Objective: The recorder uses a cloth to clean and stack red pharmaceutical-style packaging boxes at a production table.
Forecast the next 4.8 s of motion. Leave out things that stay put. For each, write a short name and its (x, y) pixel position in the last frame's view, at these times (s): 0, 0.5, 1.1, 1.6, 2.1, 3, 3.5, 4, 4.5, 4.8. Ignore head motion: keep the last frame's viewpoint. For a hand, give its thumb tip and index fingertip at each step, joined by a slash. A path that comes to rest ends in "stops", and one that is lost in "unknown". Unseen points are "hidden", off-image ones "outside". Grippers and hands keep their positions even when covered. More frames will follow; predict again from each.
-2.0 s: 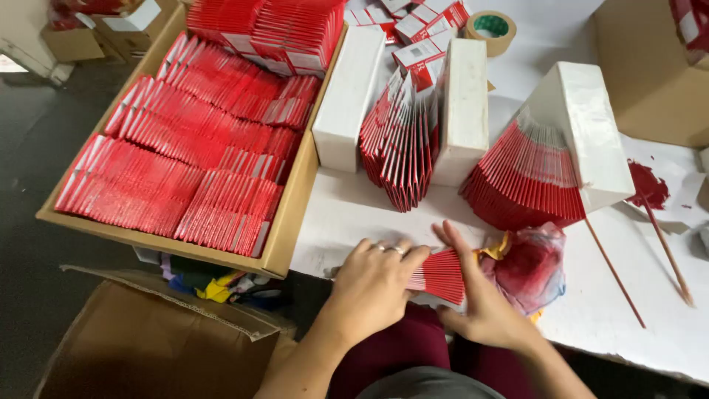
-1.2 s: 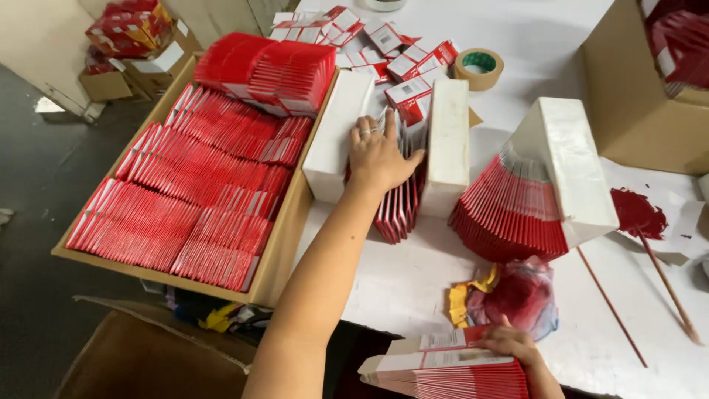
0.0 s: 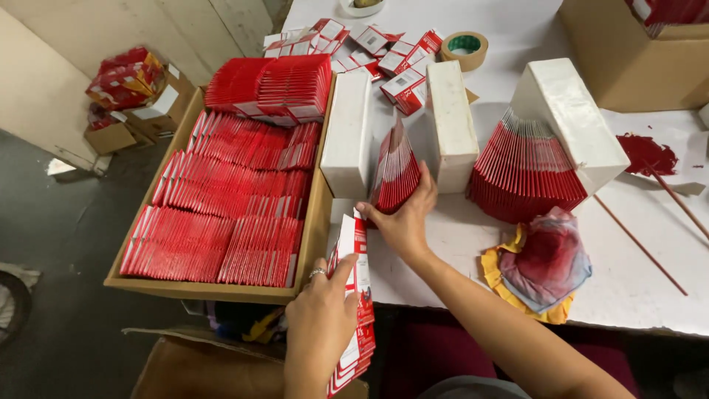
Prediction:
stack of flattened red and white cartons: (352, 299) (409, 268) (413, 269) (436, 261) (418, 250) (401, 258) (400, 256) (429, 269) (417, 259) (417, 255)
red-stained lilac and yellow cloth: (541, 266) (541, 266) (541, 266) (541, 266) (541, 266) (541, 266) (541, 266) (541, 266) (541, 266) (521, 270)
left hand: (355, 296)/(350, 250) (390, 281)/(403, 261) (427, 338)/(359, 242) (428, 294)/(404, 248) (431, 302)/(347, 230) (429, 300)/(358, 235) (412, 286)/(341, 223) (435, 306)/(386, 231) (444, 288)/(430, 235) (446, 296)/(432, 236)
right hand: (361, 205)/(429, 167) (451, 224)/(446, 189) (454, 221)/(462, 216) (495, 202)/(486, 213) (470, 213)/(462, 208) (391, 300)/(410, 219) (409, 295)/(415, 213) (434, 304)/(452, 238) (548, 257)/(553, 232) (551, 261)/(553, 255)

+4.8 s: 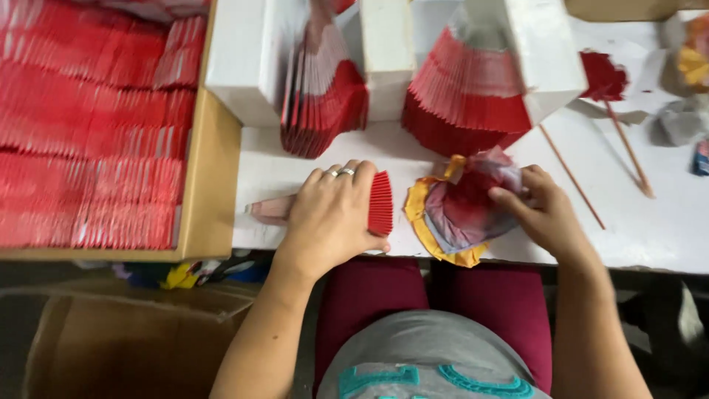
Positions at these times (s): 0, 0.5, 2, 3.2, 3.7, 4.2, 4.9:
stack of flattened red and white cartons: (349, 205) (359, 205) (352, 213) (352, 212) (358, 217) (356, 212) (354, 209)
red-stained lilac and yellow cloth: (465, 205) (423, 225) (421, 220) (417, 199) (413, 194) (427, 188) (445, 215)
left hand: (385, 246)/(367, 181) (389, 238)/(374, 179) (394, 238)/(376, 183) (396, 244)/(371, 187) (392, 244)/(371, 188) (390, 247)/(369, 193) (396, 236)/(369, 181)
right hand: (497, 194)/(499, 186) (421, 212)/(421, 184) (418, 221)/(415, 201) (410, 201)/(404, 181) (401, 179)/(404, 169) (416, 192)/(417, 171) (438, 210)/(443, 193)

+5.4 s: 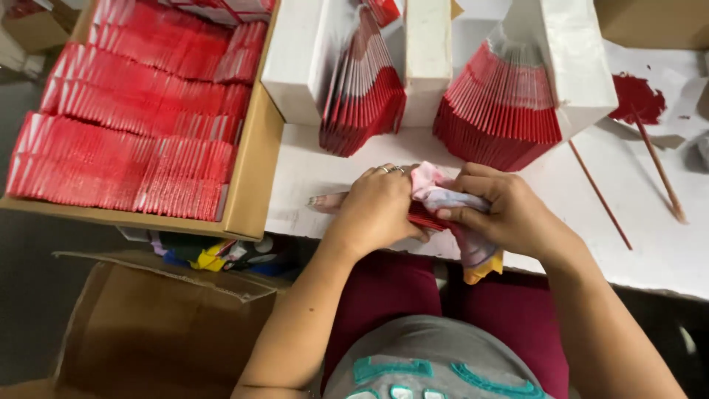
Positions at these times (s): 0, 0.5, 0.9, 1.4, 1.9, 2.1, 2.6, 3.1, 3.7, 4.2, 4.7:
stack of flattened red and white cartons: (399, 207) (395, 204) (401, 199) (405, 195) (402, 203) (394, 199) (386, 206) (394, 197) (467, 332) (456, 315) (460, 315)
red-stained lilac and yellow cloth: (458, 216) (448, 212) (445, 181) (481, 166) (446, 182) (460, 166) (441, 209) (518, 220) (478, 255) (501, 235) (469, 256)
left hand: (426, 238)/(422, 186) (435, 232)/(421, 183) (430, 231)/(411, 189) (428, 233)/(415, 111) (430, 230)/(414, 111) (419, 239)/(407, 115) (419, 234)/(417, 121) (423, 236)/(417, 160) (436, 322)/(494, 258) (417, 308)/(464, 270) (439, 296)/(455, 255)
right hand: (442, 214)/(445, 194) (431, 210)/(423, 181) (444, 184)/(442, 156) (462, 180)/(465, 157) (431, 187)/(423, 160) (444, 186)/(440, 161) (442, 229)/(436, 203) (508, 206)/(513, 199) (472, 279)/(459, 253) (492, 260)/(483, 236) (471, 272)/(461, 252)

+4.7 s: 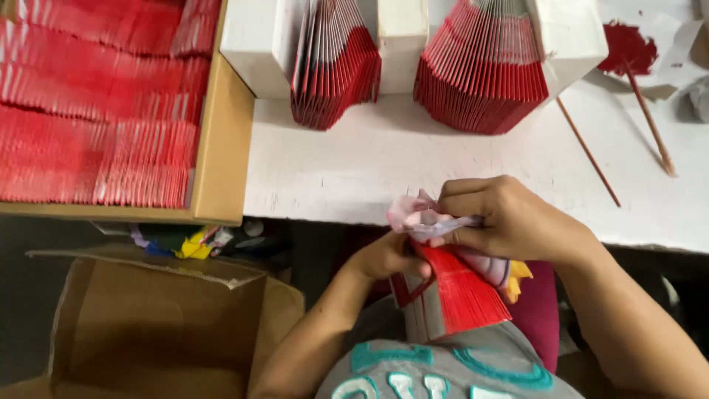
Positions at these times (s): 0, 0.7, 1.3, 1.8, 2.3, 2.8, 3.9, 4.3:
stack of flattened red and white cartons: (449, 290) (439, 286) (425, 245) (408, 189) (414, 199) (413, 199) (412, 225) (422, 238)
red-stained lilac and yellow cloth: (454, 235) (460, 238) (513, 230) (481, 204) (500, 212) (526, 178) (523, 169) (484, 209)
left hand: (428, 273)/(443, 229) (401, 267)/(437, 229) (387, 259)/(420, 214) (416, 229)/(376, 160) (418, 236)/(377, 169) (403, 241)/(370, 169) (405, 262)/(371, 185) (422, 270)/(397, 208)
right hand: (457, 251)/(446, 231) (454, 253)/(454, 238) (501, 238)/(497, 224) (488, 204)/(503, 190) (498, 209)/(503, 190) (514, 186)/(515, 169) (512, 161)/(513, 134) (469, 193)/(470, 181)

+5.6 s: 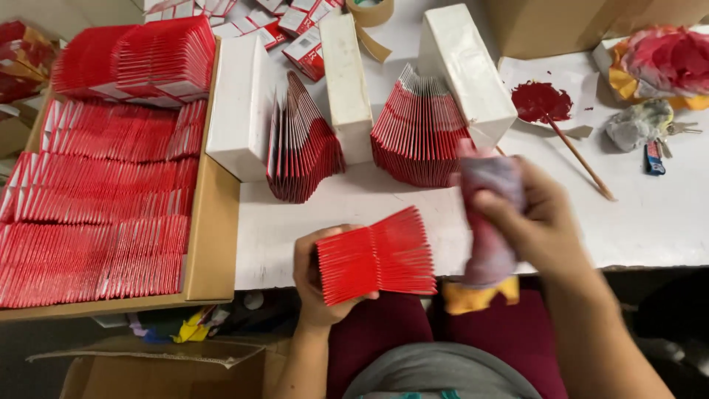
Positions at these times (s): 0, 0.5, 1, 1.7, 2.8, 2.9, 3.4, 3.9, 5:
stack of flattened red and white cartons: (377, 258) (423, 286) (450, 316) (451, 319) (442, 305) (447, 308) (431, 307) (425, 302) (430, 300)
red-stained lilac and yellow cloth: (487, 227) (509, 241) (453, 246) (447, 245) (497, 241) (483, 253) (494, 243) (486, 226) (452, 234)
left hand: (381, 294)/(335, 230) (376, 233)/(407, 225) (426, 263)/(461, 274) (420, 266)/(448, 270) (415, 258)/(449, 264) (417, 257)/(450, 265) (419, 267)/(439, 274) (418, 266)/(439, 273) (416, 253)/(439, 258)
right hand: (476, 205)/(474, 186) (504, 231)/(508, 203) (438, 259)/(441, 241) (438, 260)/(424, 247) (494, 254)/(492, 240) (481, 268)/(473, 252) (490, 255)/(485, 240) (472, 230)/(489, 217) (441, 238)/(430, 223)

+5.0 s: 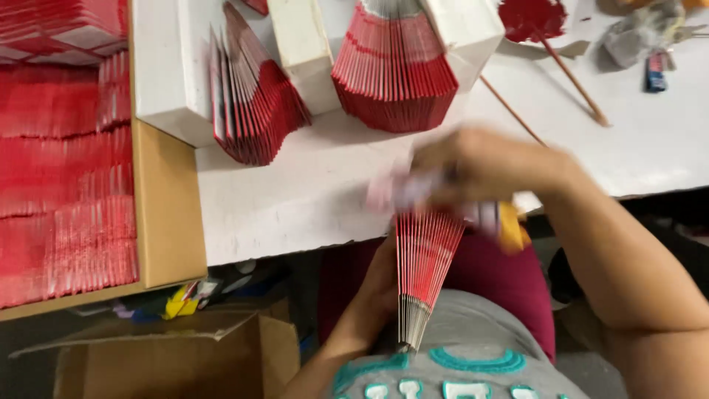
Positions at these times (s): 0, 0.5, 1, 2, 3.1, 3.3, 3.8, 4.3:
stack of flattened red and white cartons: (423, 266) (397, 274) (376, 278) (390, 235) (378, 215) (388, 208) (368, 220) (368, 229)
red-stained lilac and yellow cloth: (443, 199) (459, 173) (459, 218) (528, 195) (493, 206) (459, 212) (419, 210) (450, 188)
left hand: (403, 216)/(429, 219) (401, 230)/(437, 246) (381, 330)/(383, 314) (381, 280)/(346, 194) (404, 243)/(398, 179) (418, 240)/(405, 173) (379, 226)/(368, 184) (388, 254)/(340, 216)
right hand: (430, 207)/(416, 188) (447, 177)/(458, 168) (448, 225)/(444, 208) (514, 183)/(525, 173) (482, 190)/(483, 181) (454, 183)/(450, 172) (412, 188)/(415, 170) (444, 166)/(442, 151)

